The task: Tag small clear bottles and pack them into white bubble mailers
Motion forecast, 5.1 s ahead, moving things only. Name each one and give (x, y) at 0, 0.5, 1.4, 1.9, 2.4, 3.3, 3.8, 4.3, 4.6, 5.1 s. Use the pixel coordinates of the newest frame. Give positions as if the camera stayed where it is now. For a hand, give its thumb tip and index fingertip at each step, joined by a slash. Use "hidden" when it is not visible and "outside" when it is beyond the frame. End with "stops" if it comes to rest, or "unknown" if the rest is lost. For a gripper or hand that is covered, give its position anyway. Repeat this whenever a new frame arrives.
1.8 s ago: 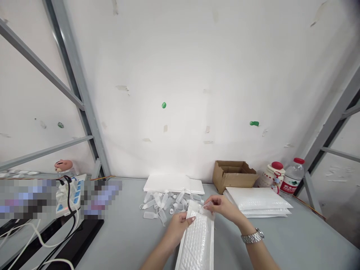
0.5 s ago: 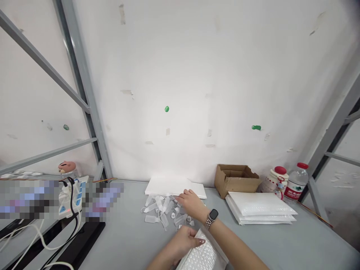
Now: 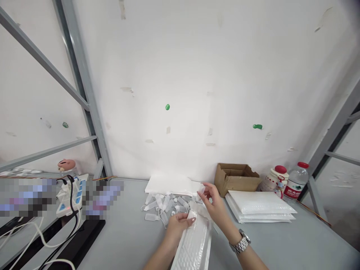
white bubble mailer: (192, 246) (197, 243) (199, 244) (196, 245) (197, 242) (199, 248) (269, 204) (283, 206) (279, 205) (276, 207)
small clear bottle: (201, 193) (201, 203) (192, 208) hidden hidden hidden hidden hidden hidden hidden
left hand: (196, 218)/(194, 218) (196, 216)/(197, 217) (190, 210)/(192, 223) (189, 210)/(192, 218) (188, 208)/(188, 206) (190, 209)/(190, 216) (185, 205)/(187, 208) (188, 208)/(188, 212) stops
right hand: (200, 192)/(202, 184) (202, 198)/(203, 196) (196, 205)/(194, 207) (192, 209)/(191, 214) (194, 219)/(194, 226) (197, 218)/(192, 216) (287, 210)/(286, 207) (253, 209)/(245, 204) (244, 207)/(240, 201) (238, 207)/(239, 198)

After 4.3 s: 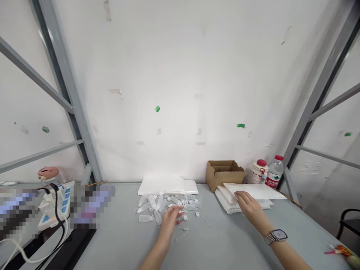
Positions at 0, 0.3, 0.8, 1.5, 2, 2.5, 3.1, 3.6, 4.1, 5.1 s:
white bubble mailer: (170, 185) (170, 185) (170, 185) (170, 185) (170, 185) (170, 185) (171, 174) (202, 204) (175, 242) (192, 250)
left hand: (181, 205)/(181, 209) (182, 206)/(183, 210) (181, 206)/(183, 210) (167, 199)/(168, 199) (146, 201)/(150, 195) (145, 204)/(150, 193) (149, 198)/(149, 190) (158, 193)/(163, 186) (184, 243)/(192, 226) (186, 254)/(191, 240)
right hand: (240, 200)/(233, 196) (232, 199)/(228, 194) (227, 199)/(227, 191) (197, 203)/(191, 202) (192, 209)/(190, 206) (180, 183)/(186, 186) (188, 168)/(189, 172) (217, 182)/(218, 164) (180, 210)/(177, 220) (174, 207)/(173, 207)

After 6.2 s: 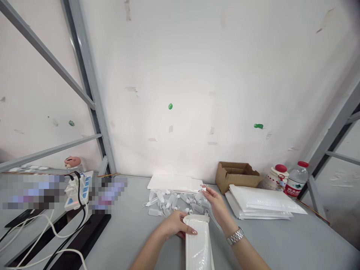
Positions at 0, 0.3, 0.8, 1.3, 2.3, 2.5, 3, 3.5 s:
white bubble mailer: (199, 246) (198, 244) (196, 244) (196, 242) (194, 246) (189, 247) (190, 246) (195, 249)
small clear bottle: (200, 195) (200, 196) (201, 199) (206, 203) (197, 218) (196, 221) hidden hidden
left hand: (197, 234)/(195, 228) (196, 231)/(194, 226) (194, 230)/(193, 225) (194, 229)/(191, 224) (199, 224)/(198, 220) (196, 211)/(195, 224) (194, 207)/(193, 219) (201, 225)/(204, 223)
right hand: (202, 190)/(201, 186) (204, 192)/(202, 188) (206, 195)/(204, 192) (210, 198)/(210, 194) (201, 219)/(199, 208) (200, 222)/(197, 218) (191, 221)/(201, 233) (170, 205)/(167, 205)

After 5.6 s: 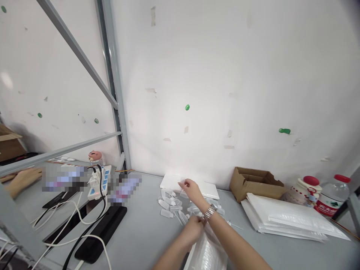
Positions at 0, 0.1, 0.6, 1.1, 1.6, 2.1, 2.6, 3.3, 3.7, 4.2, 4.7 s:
white bubble mailer: (207, 254) (207, 249) (209, 251) (208, 251) (207, 251) (212, 245) (219, 254) (224, 259) (248, 269) outside hidden
small clear bottle: (182, 192) (190, 197) (203, 213) (203, 219) hidden hidden hidden hidden hidden hidden hidden
left hand: (209, 216)/(207, 225) (205, 211)/(205, 221) (202, 206)/(204, 211) (202, 208)/(206, 215) (203, 209)/(206, 214) (204, 205)/(204, 200) (213, 218)/(212, 212) (226, 258)/(223, 239) outside/(251, 247) outside/(282, 267) (163, 179)/(163, 179)
right hand: (180, 184)/(181, 187) (189, 186)/(188, 182) (206, 213)/(204, 206) (203, 221)/(205, 221) (199, 226)/(207, 242) (212, 219)/(214, 229) (221, 215)/(219, 213) (224, 223)/(221, 215) (245, 234)/(247, 243) (276, 245)/(273, 255) unknown

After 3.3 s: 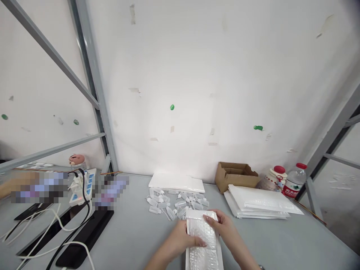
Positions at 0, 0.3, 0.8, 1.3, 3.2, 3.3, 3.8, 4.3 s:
white bubble mailer: (264, 200) (264, 200) (264, 200) (264, 200) (264, 200) (264, 200) (262, 209) (268, 206)
white bubble mailer: (203, 244) hidden hidden hidden (283, 232) (275, 225) (279, 240) (279, 240)
left hand: (205, 243)/(205, 227) (225, 252)/(227, 230) (246, 253)/(248, 243) (147, 178)/(148, 178) (158, 185)/(157, 184) stops
right hand: (205, 213)/(204, 207) (222, 220)/(224, 228) (245, 225)/(244, 234) unknown

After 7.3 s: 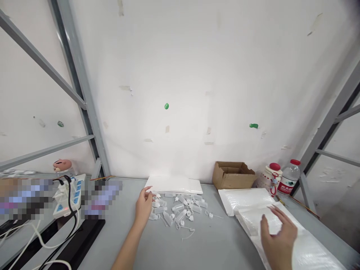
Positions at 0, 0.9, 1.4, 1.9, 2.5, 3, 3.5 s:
small white tag with string: (211, 215) hidden hidden (208, 211) (208, 218) (199, 213) hidden
left hand: (152, 191)/(152, 187) (156, 192)/(157, 190) (150, 192)/(151, 191) (155, 204)/(155, 202) (159, 206)/(159, 203) (160, 201)/(159, 199) (158, 219)/(158, 216)
right hand: (256, 215)/(262, 207) (213, 215)/(208, 208) (205, 214)/(204, 217) (202, 210)/(202, 207) (207, 219)/(209, 217) (198, 214)/(195, 212) (197, 212)/(193, 210)

